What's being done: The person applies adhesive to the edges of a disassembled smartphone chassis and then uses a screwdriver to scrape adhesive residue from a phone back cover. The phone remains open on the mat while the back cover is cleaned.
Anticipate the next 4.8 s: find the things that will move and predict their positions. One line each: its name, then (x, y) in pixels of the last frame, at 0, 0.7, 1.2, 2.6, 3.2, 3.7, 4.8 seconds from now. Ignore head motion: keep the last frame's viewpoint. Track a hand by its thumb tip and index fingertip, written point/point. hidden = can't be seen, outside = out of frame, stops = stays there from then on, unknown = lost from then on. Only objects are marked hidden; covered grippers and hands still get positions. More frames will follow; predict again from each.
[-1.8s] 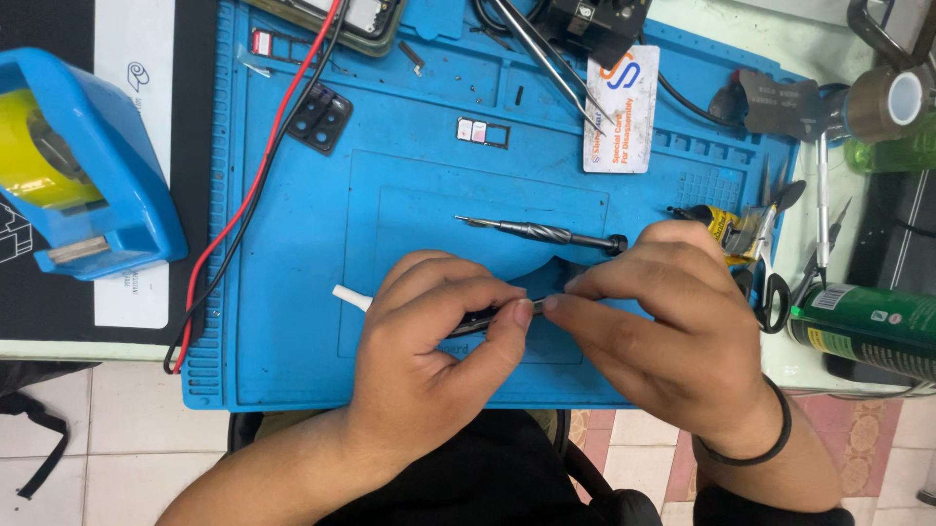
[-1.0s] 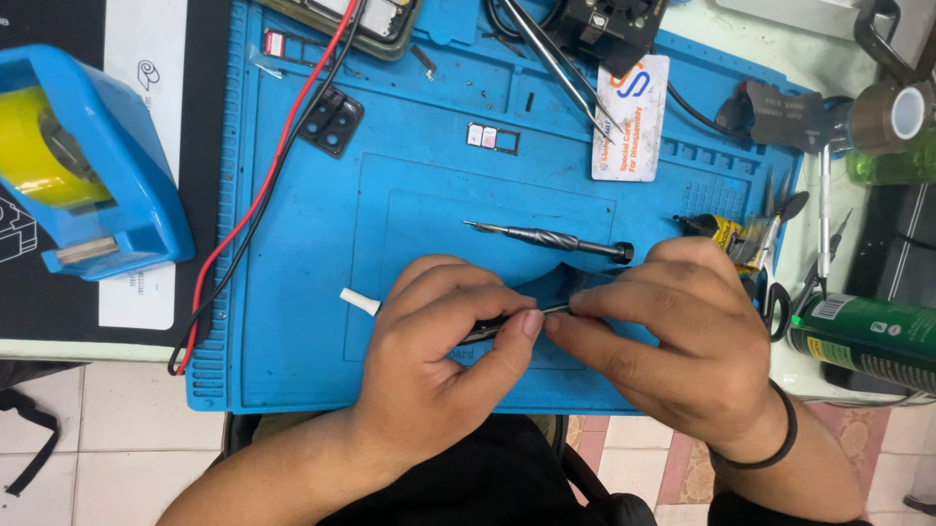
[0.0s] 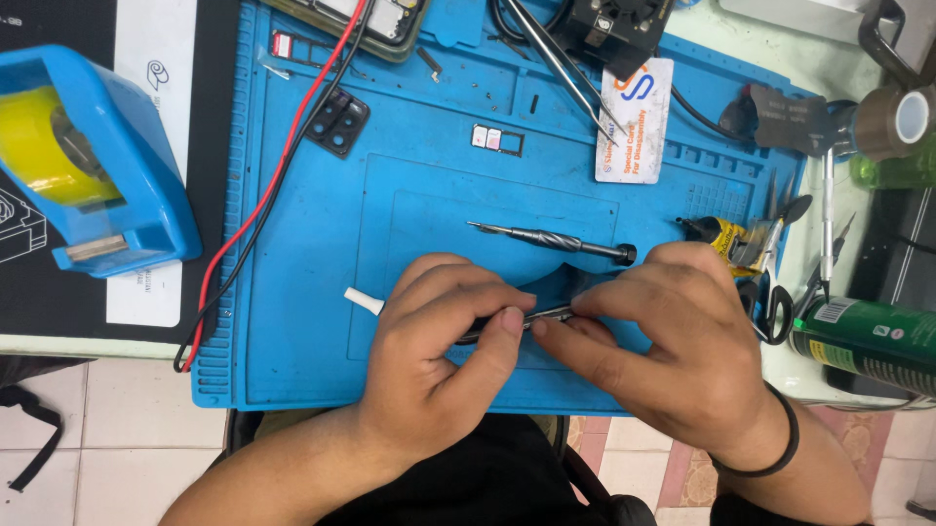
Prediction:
black smartphone chassis with exposed battery: (548, 311) (548, 314) (548, 312) (552, 318) (551, 318) (543, 291) (528, 323)
small white glue cap with pin: (364, 301) (364, 301) (364, 301) (364, 301) (364, 301) (364, 301) (325, 282)
left hand: (510, 317)/(523, 305) (511, 314)/(514, 291) (513, 316)/(515, 293) (516, 318)/(518, 294) (517, 318)/(518, 295) (499, 320)/(449, 250) (333, 295)/(326, 261)
right hand: (565, 337)/(541, 327) (578, 334)/(567, 324) (577, 331)/(568, 324) (583, 348)/(570, 327) (575, 337)/(567, 324) (599, 316)/(614, 283) (549, 376)/(555, 348)

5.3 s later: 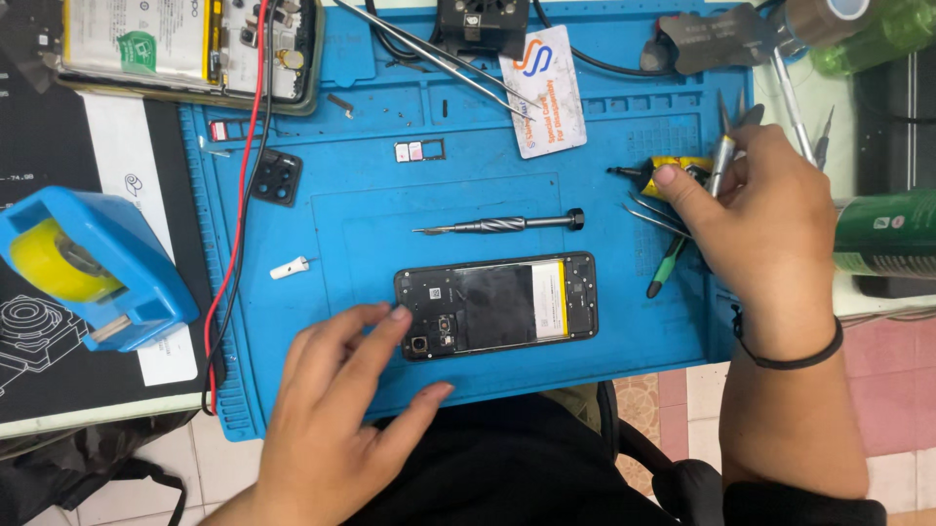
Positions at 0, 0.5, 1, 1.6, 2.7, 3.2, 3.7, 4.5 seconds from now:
yellow adhesive tube: (676, 175) (796, 220) (678, 274) (671, 285) (666, 280) (669, 276) (665, 276) (658, 285)
left hand: (437, 392)/(396, 309) (514, 425)/(494, 354) (580, 426)/(583, 335) (580, 422)/(578, 336) (580, 421)/(577, 334) (580, 424)/(579, 335) (579, 434)/(575, 339) (513, 384)/(494, 315)
right hand: (663, 177)/(728, 150) (811, 228)/(785, 202) (660, 274)/(677, 263) (649, 286)/(666, 268) (647, 279)/(661, 263) (650, 275)/(664, 260) (649, 279)/(660, 265) (639, 282)/(654, 269)

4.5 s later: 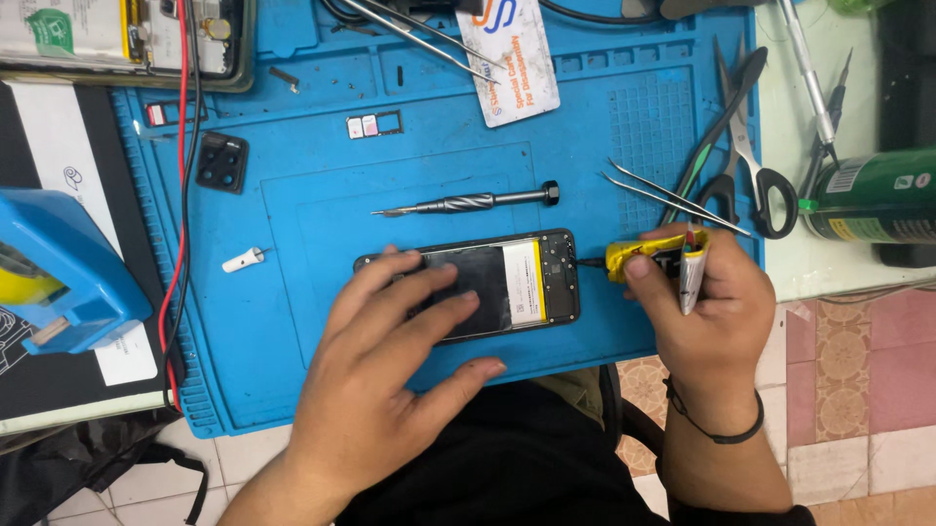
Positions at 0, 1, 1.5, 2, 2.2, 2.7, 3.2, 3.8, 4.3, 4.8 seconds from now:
yellow adhesive tube: (654, 260) (659, 294) (654, 309) (632, 314) (631, 313) (624, 313) (605, 316) (582, 319) (565, 321) (569, 320)
left hand: (492, 372)/(467, 299) (467, 366)/(408, 259) (468, 368)/(406, 256) (473, 365)/(388, 240) (478, 366)/(393, 243) (492, 310)/(426, 220) (496, 309)/(433, 221) (457, 307)/(410, 220) (327, 358)/(334, 264) (396, 351)/(350, 260)
right hand: (633, 258)/(650, 244) (641, 289)/(657, 279) (631, 307)/(649, 288) (610, 313)/(629, 288) (610, 313)/(627, 287) (601, 314)/(621, 290) (582, 315)/(599, 289) (561, 321)/(573, 292) (546, 325)/(559, 294) (548, 321)/(567, 302)

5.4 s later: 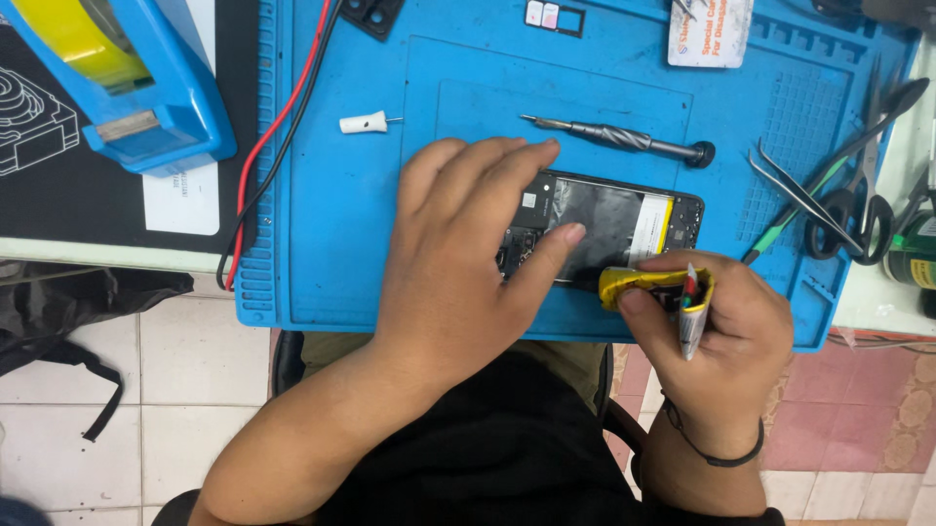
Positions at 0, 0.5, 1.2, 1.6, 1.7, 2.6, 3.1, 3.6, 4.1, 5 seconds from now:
yellow adhesive tube: (652, 289) (636, 284) (605, 280) (584, 277) (575, 275) (574, 242) (575, 215) (574, 184) (587, 177) (645, 187)
left hand: (572, 235)/(547, 147) (518, 218)/(509, 139) (430, 236)/(479, 122) (365, 252)/(451, 114) (353, 255)/(446, 119) (364, 258)/(440, 122) (360, 253)/(433, 123) (365, 262)/(424, 143) (362, 261)/(421, 140) (341, 274)/(411, 145)
right hand: (627, 288)/(656, 266) (611, 285)/(637, 262) (580, 285)/(605, 253) (557, 281)/(583, 247) (549, 281)/(574, 246) (549, 250)/(571, 213) (552, 219)/(574, 186) (550, 188)/(571, 161) (562, 178)/(582, 153) (620, 188)/(640, 171)

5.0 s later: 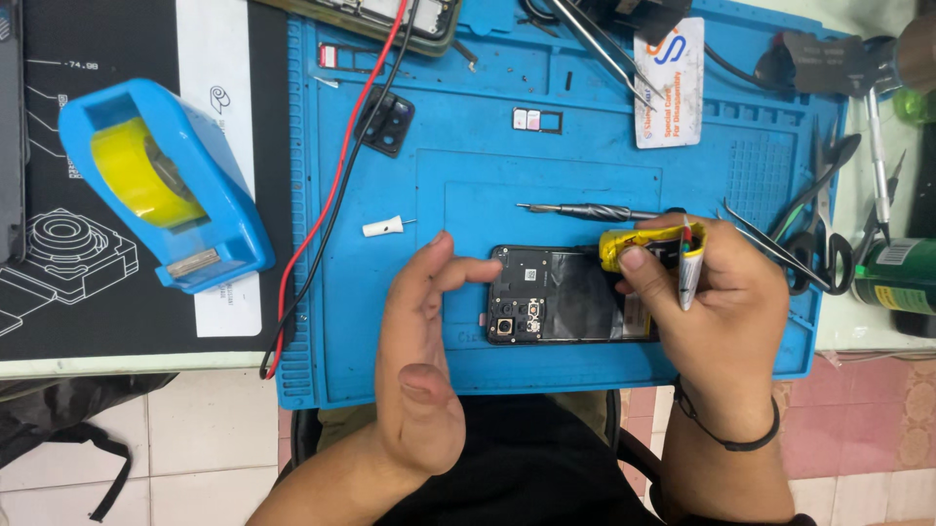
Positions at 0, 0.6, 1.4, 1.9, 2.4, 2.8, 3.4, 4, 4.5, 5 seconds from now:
yellow adhesive tube: (651, 248) (687, 256) (733, 263) (755, 271) (849, 301) (648, 422) (359, 452) (600, 445) (749, 270) (594, 275)
left hand: (406, 375)/(443, 237) (386, 384)/(427, 239) (376, 385)/(414, 247) (378, 382)/(412, 243) (407, 405)/(410, 273) (644, 495)/(608, 354) (275, 484)/(348, 387) outside/(579, 392) (503, 404)/(332, 282) (522, 385)/(368, 267)
right hand: (628, 251)/(644, 234) (666, 256)/(679, 243) (712, 263)/(725, 249) (734, 266)/(749, 253) (857, 326)/(830, 291) (720, 498)/(638, 365) (414, 248)/(399, 208) (586, 498)/(541, 396) (709, 287)/(726, 251) (581, 290)/(590, 240)

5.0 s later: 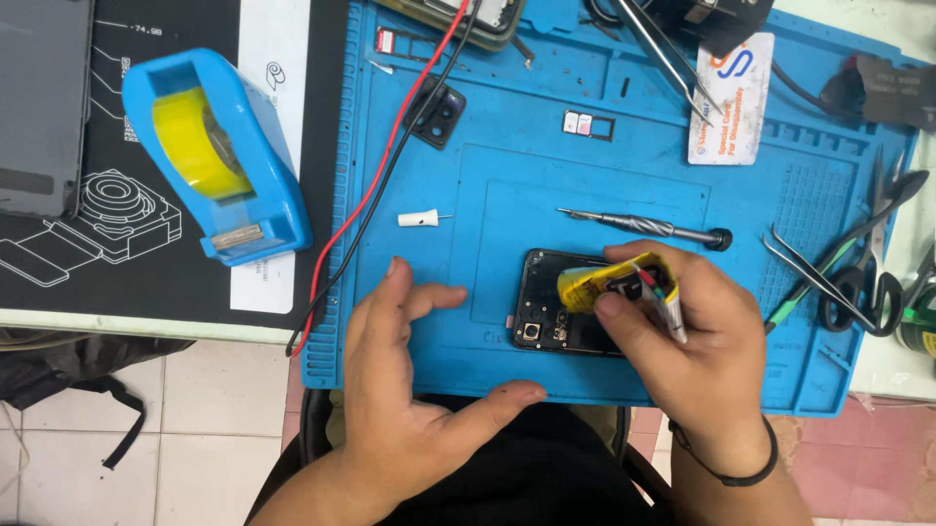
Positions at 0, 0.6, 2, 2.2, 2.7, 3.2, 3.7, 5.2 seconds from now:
yellow adhesive tube: (617, 288) (616, 277) (667, 266) (679, 268) (929, 308) (617, 447) (367, 425) (482, 391)
small white glue cap with pin: (418, 219) (418, 219) (418, 219) (418, 219) (418, 219) (418, 219) (418, 219) (554, 311)
left hand: (533, 392)/(393, 259) (536, 396)/(397, 258) (524, 393)/(395, 263) (522, 391)/(394, 261) (485, 420)/(375, 278) outside/(566, 409) (329, 447)/(356, 372) (513, 390)/(495, 305)
right hand: (602, 302)/(617, 252) (604, 288)/(621, 244) (653, 271)/(664, 235) (663, 271)/(677, 235) outside/(907, 315) (684, 451)/(605, 409) outside (569, 316)/(548, 281)

